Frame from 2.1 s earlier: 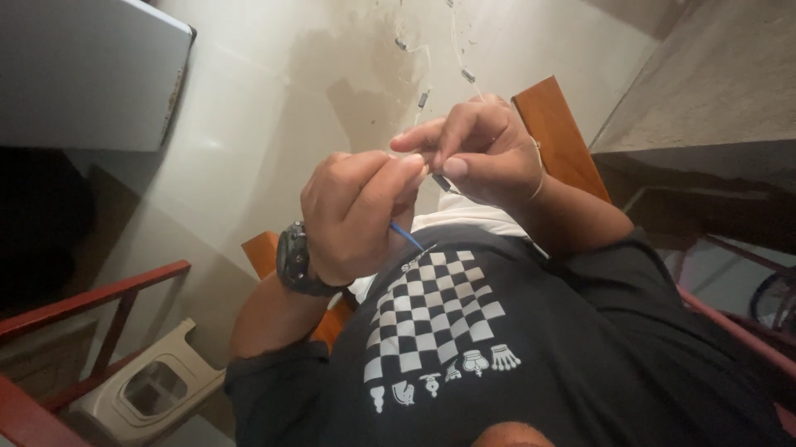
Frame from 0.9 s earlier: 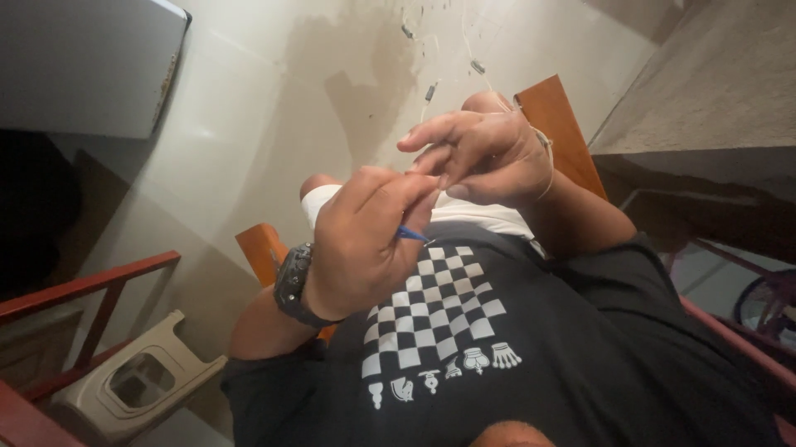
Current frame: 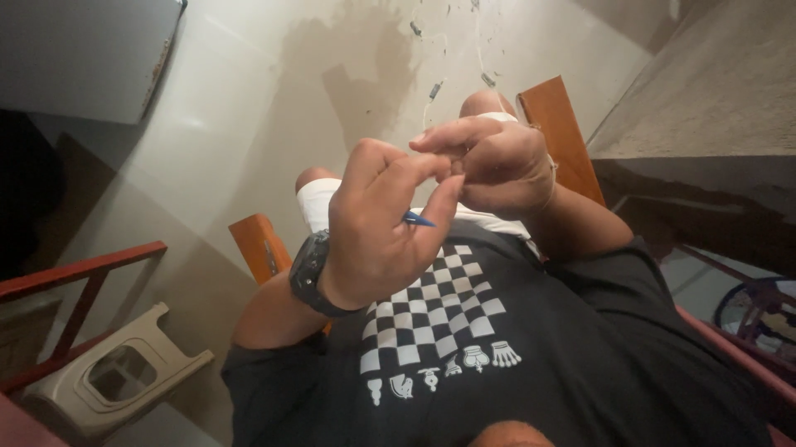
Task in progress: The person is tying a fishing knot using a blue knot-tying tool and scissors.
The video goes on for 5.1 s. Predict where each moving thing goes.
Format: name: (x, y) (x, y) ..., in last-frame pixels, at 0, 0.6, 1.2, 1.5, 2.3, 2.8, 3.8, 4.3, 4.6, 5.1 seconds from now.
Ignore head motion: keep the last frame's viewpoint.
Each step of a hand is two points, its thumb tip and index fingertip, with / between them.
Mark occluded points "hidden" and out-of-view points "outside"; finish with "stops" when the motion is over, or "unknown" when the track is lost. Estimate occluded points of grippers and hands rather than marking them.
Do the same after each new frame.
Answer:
blue plastic netting needle: (410, 219) (413, 224) (446, 230) (431, 224) (382, 144) (453, 134) (469, 141) (492, 135) (503, 139) (450, 137)
white fishing line with lead sinkers: (456, 174) (455, 183) (453, 172) (456, 167) (481, 155) (486, 151) (478, 138) (459, 125) (470, 132) (468, 149)
left hand: (454, 175)/(442, 166) (443, 190)/(432, 203) (442, 176)/(441, 176) (462, 184)/(439, 173) (390, 151)/(401, 141) (422, 138)/(454, 118) (487, 145)/(495, 152) (512, 186)/(531, 177) (444, 135)/(461, 117) (385, 130)/(398, 122)
right hand: (449, 187)/(462, 191) (463, 186)/(455, 177) (457, 176)/(450, 167) (466, 166)/(460, 160) (488, 145)/(487, 138) (496, 140)/(496, 139) (468, 154)/(464, 152) (492, 149)/(478, 151) (476, 165)/(474, 158) (477, 162)/(472, 159)

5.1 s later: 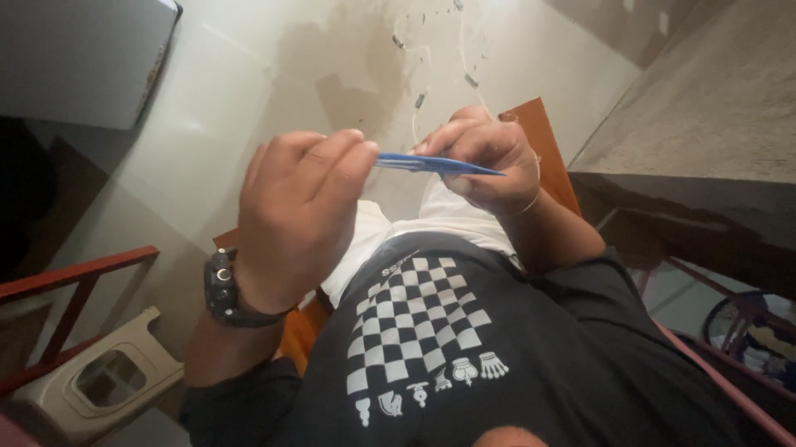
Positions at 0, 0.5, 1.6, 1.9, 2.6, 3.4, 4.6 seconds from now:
blue plastic netting needle: (420, 163) (408, 156) (552, 321) (511, 293) (455, 246) (449, 210) (442, 196)
white fishing line with lead sinkers: (443, 171) (445, 172) (434, 162) (433, 163) (442, 158) stops
left hand: (356, 155)/(369, 148) (349, 144)/(356, 134) (552, 322)/(579, 321) (503, 303)/(522, 290) (457, 253)/(438, 229) (452, 220)/(427, 209) (444, 211)/(423, 195)
right hand: (451, 184)/(447, 181) (453, 183)/(449, 182) (442, 155)/(441, 152) (451, 144)/(448, 140) (458, 142)/(454, 142) (462, 153)/(463, 153) (463, 156)/(461, 155)

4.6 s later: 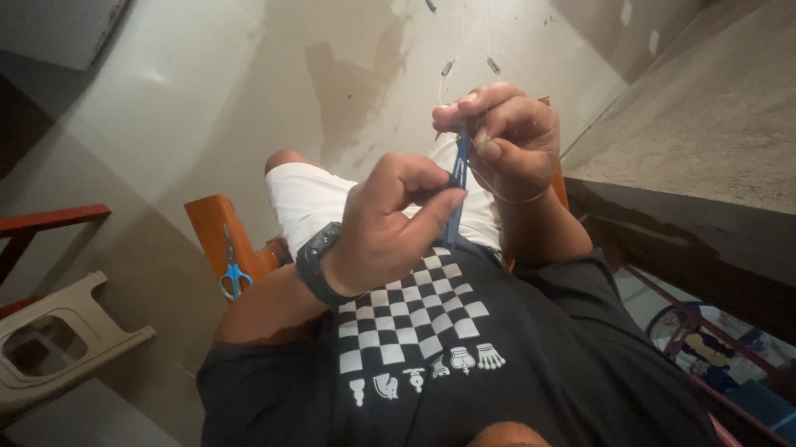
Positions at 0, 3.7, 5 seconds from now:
blue plastic netting needle: (458, 183) outside (259, 210)
white fishing line with lead sinkers: (464, 140) (418, 156) (438, 150)
left hand: (457, 199)/(438, 179) outside (268, 228)/(258, 190)
right hand: (482, 143)/(481, 142) (420, 164)/(422, 161) (452, 152)/(449, 150)

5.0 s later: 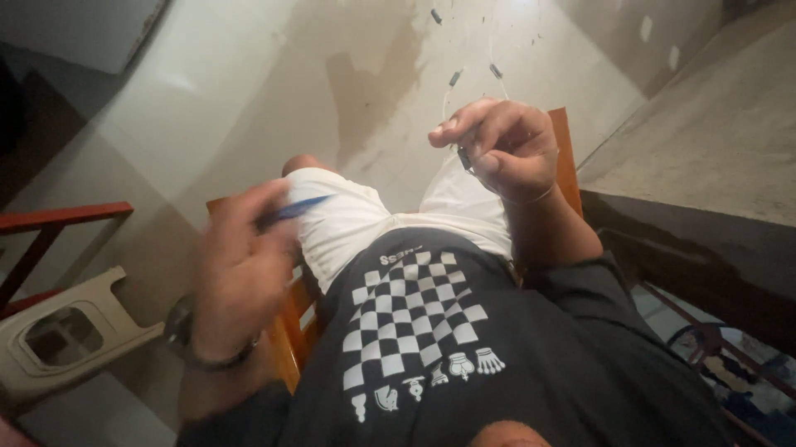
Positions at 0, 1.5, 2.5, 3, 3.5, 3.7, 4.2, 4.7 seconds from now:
blue plastic netting needle: (286, 211) (516, 170) (467, 220) (460, 188) (463, 188) (462, 183) (404, 178) (222, 339)
white fishing line with lead sinkers: (464, 158) (527, 127) (483, 155) (484, 156) (487, 156) (484, 156) (478, 154) (467, 154)
left hand: (293, 229)/(286, 192) (550, 220)/(536, 170) (467, 240)/(451, 181) (464, 204)/(450, 156) (468, 204)/(457, 157) (468, 195)/(457, 148) (420, 192)/(416, 169) (187, 371)/(196, 362)
right hand: (477, 160)/(475, 158) (491, 179)/(479, 172) (498, 163)/(497, 165) (502, 160)/(499, 162) (504, 159)/(499, 160) (500, 162)/(498, 162) (485, 167)/(485, 168) (472, 164)/(470, 166)

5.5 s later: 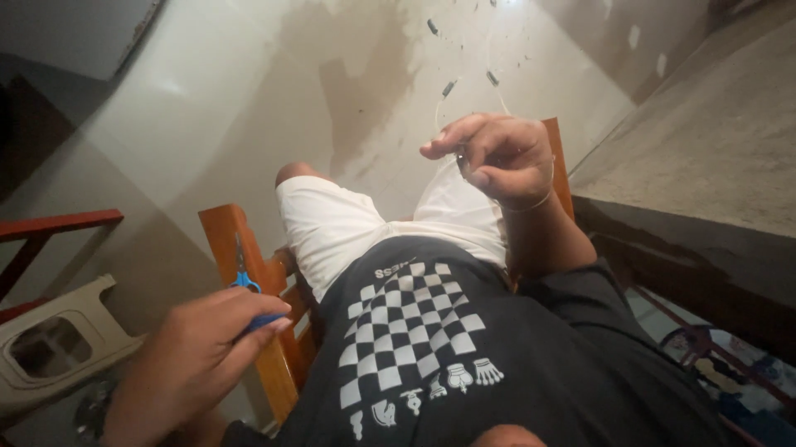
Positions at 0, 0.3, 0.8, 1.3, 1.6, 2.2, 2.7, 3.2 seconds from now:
blue plastic netting needle: (259, 323) (267, 333) (272, 341) (277, 333) (288, 329) (296, 300) (308, 296) (311, 298)
white fishing line with lead sinkers: (461, 163) (460, 158) (460, 154) (456, 155) (451, 157) (445, 162) (452, 159) (453, 164)
left hand: (280, 326)/(285, 318) (294, 336)/(299, 336) (295, 350)/(297, 351) (304, 339)/(299, 349) (313, 334)/(307, 343) (318, 305)/(314, 316) (326, 294)/(317, 305) (332, 300)/(327, 309)
right hand: (470, 174)/(466, 173) (469, 166)/(466, 168) (465, 164)/(460, 170) (461, 163)/(458, 172) (456, 167)/(456, 177) (446, 177)/(448, 183) (464, 174)/(452, 168) (501, 172)/(453, 145)

